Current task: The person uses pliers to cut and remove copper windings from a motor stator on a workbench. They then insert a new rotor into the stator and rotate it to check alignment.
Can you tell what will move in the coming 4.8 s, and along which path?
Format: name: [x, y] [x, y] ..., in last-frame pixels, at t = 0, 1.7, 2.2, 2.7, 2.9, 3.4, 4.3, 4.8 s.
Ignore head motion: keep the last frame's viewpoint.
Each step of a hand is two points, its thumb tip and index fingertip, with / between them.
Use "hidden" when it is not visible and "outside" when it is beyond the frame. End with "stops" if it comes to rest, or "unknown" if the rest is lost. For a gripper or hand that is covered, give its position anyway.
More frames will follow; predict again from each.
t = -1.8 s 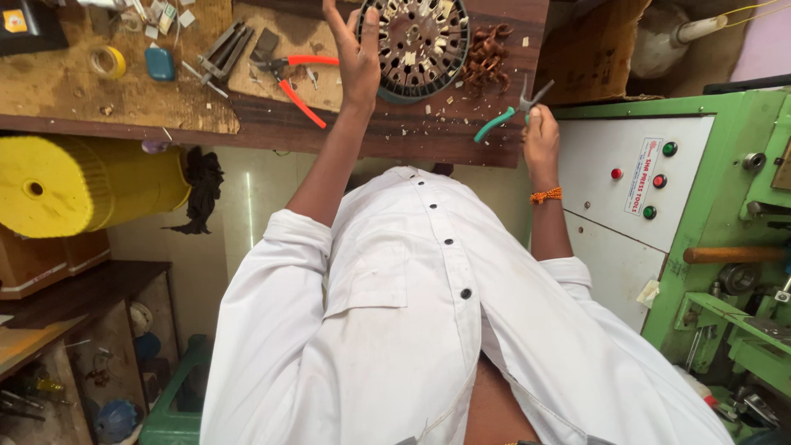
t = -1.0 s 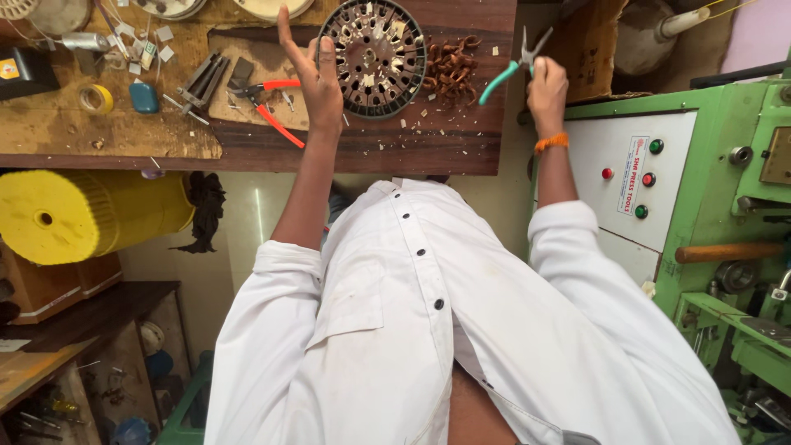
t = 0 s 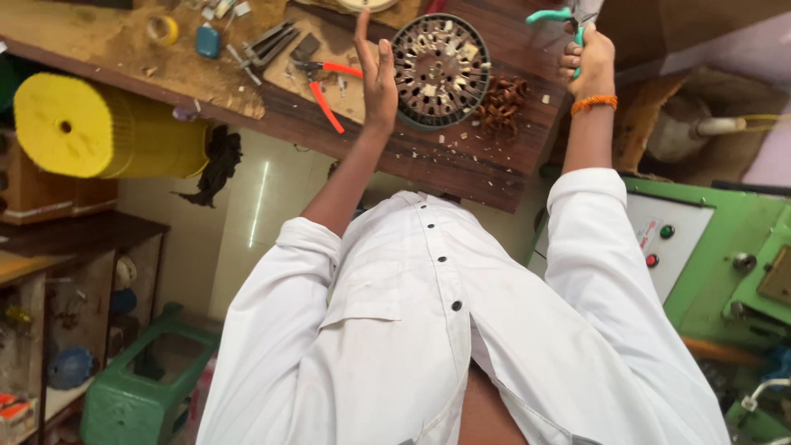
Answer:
teal-handled pliers: [577, 17] [518, 18] stops
slotted metal stator disc with shaft: [438, 64] [540, 34] [443, 65] [440, 54] [440, 53] [442, 54] [441, 58] [434, 57]
left hand: [384, 39]/[364, 6] [463, 43]/[479, 28] [414, 96]/[410, 59] [437, 86]/[395, 31] [434, 88]/[388, 33] [444, 96]/[401, 41] [445, 106]/[405, 53] [426, 70]/outside

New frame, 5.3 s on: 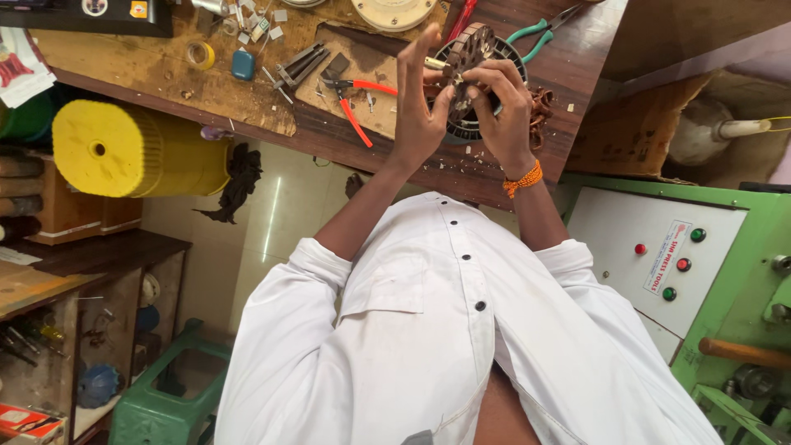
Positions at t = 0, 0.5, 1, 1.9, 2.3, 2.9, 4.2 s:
slotted metal stator disc with shaft: [467, 68] [469, 74] [469, 84] [479, 81] [467, 94] [464, 79] [465, 80]
left hand: [448, 90]/[426, 31] [446, 92]/[435, 15] [457, 113]/[435, 35] [458, 103]/[456, 71] [456, 111]/[451, 76] [449, 108]/[407, 54] [459, 113]/[437, 72]
right hand: [468, 85]/[467, 76] [458, 91]/[466, 77] [487, 96]/[488, 93] [478, 98]/[485, 86] [469, 109]/[476, 102] [484, 81]/[482, 81] [488, 98]/[490, 97]

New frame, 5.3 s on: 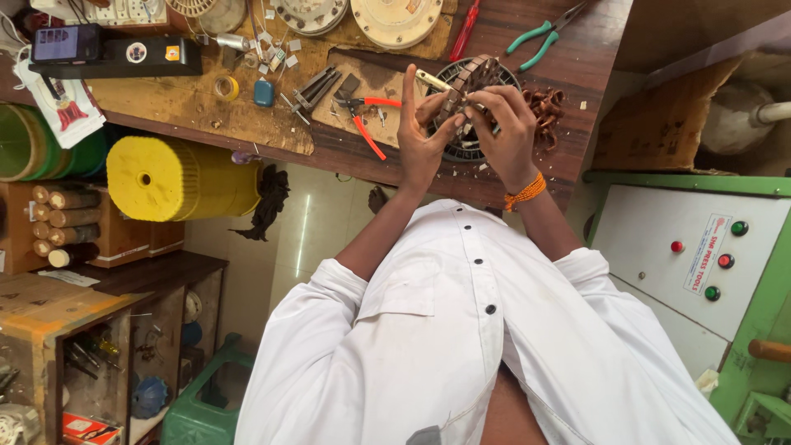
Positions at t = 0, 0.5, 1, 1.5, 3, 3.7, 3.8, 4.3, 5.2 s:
slotted metal stator disc with shaft: [465, 95] [462, 95] [469, 96] [465, 95] [466, 99] [471, 99] [471, 98] [468, 106] [469, 111]
left hand: [462, 119]/[409, 70] [462, 115]/[450, 85] [458, 119]/[426, 83] [455, 119]/[405, 66] [464, 136]/[441, 85] [458, 131]/[413, 86] [457, 129]/[410, 84] [459, 126]/[405, 68] [463, 143]/[430, 92]
right hand: [469, 106]/[473, 98] [468, 101]/[470, 91] [485, 114]/[484, 102] [490, 103]/[486, 100] [479, 100]/[482, 97] [509, 107]/[506, 102] [506, 107]/[502, 102] [477, 106]/[479, 101] [501, 117]/[499, 113]

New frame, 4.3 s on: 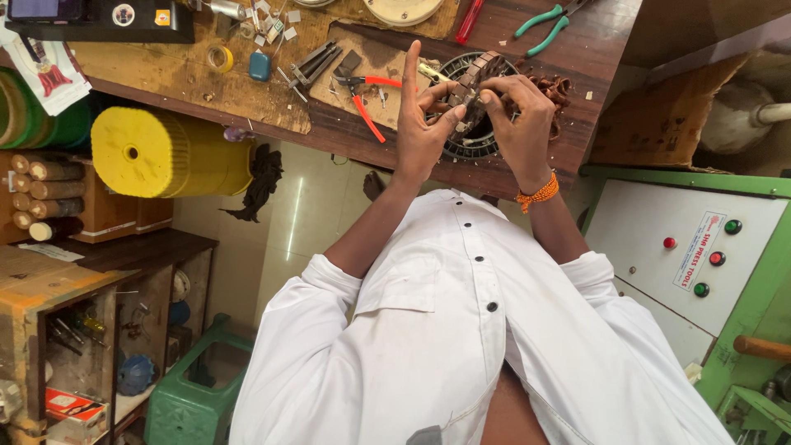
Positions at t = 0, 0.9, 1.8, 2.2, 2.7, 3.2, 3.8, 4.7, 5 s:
slotted metal stator disc with shaft: [473, 90] [474, 95] [457, 83] [467, 85] [462, 85] [467, 84] [471, 79] [471, 81] [466, 83]
left hand: [463, 111]/[410, 46] [466, 129]/[434, 73] [448, 110]/[394, 56] [452, 113]/[397, 60] [453, 121]/[447, 73] [458, 109]/[424, 58] [457, 106]/[407, 47] [454, 109]/[411, 60] [449, 111]/[417, 53]
right hand: [483, 90]/[485, 85] [506, 103]/[504, 99] [468, 91]/[469, 87] [477, 93]/[478, 90] [480, 83]/[480, 85] [489, 66]/[488, 70] [475, 87]/[479, 78] [499, 95]/[498, 90] [466, 96]/[473, 89]

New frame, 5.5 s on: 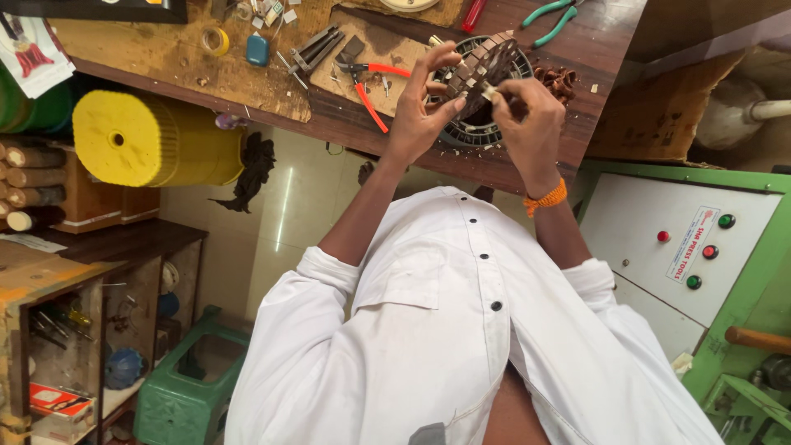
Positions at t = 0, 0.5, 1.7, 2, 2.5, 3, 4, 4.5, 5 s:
slotted metal stator disc with shaft: [480, 73] [476, 76] [479, 75] [478, 75] [471, 77] [468, 91] [473, 76] stops
left hand: [464, 105]/[447, 47] [468, 99]/[443, 31] [464, 114]/[451, 71] [458, 109]/[432, 65] [451, 111]/[415, 63] [447, 123]/[433, 98] [466, 97]/[438, 43] [470, 118]/[436, 58] [459, 115]/[410, 58]
right hand: [495, 96]/[496, 91] [496, 77]/[496, 72] [494, 88]/[501, 82] [499, 94]/[505, 83] [497, 89]/[498, 84] [493, 100]/[492, 94] [483, 76]/[487, 72] [514, 89]/[513, 92] [478, 89]/[479, 84]

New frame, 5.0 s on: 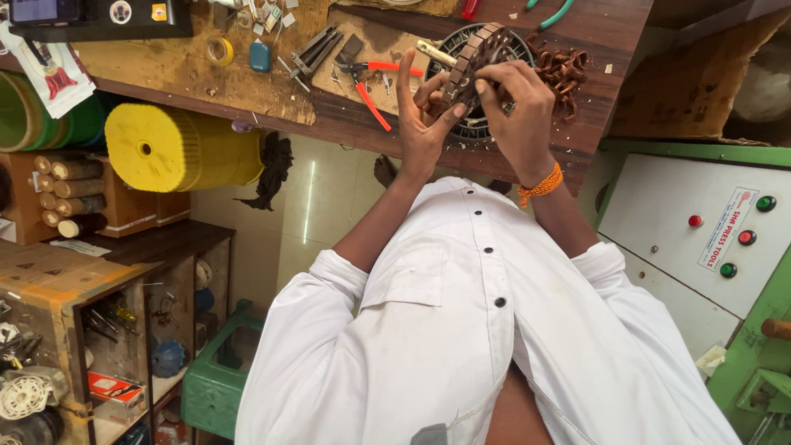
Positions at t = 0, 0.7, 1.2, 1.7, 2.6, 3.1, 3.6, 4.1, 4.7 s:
slotted metal stator disc with shaft: [473, 69] [479, 71] [474, 68] [480, 69] [470, 74] [468, 76] [470, 76] [505, 94] [485, 93]
left hand: [462, 108]/[409, 53] [474, 117]/[422, 61] [469, 109]/[421, 55] [464, 112]/[447, 83] [478, 108]/[437, 42] [472, 113]/[420, 45] [461, 125]/[444, 87] [478, 161]/[485, 131] [451, 143]/[457, 75]
right hand: [480, 81]/[481, 75] [505, 89]/[509, 85] [474, 80]/[479, 74] [516, 90]/[517, 86] [508, 73]/[507, 72] [499, 75]/[499, 72] [535, 98]/[533, 96] [514, 112]/[532, 88] [522, 131]/[515, 126]

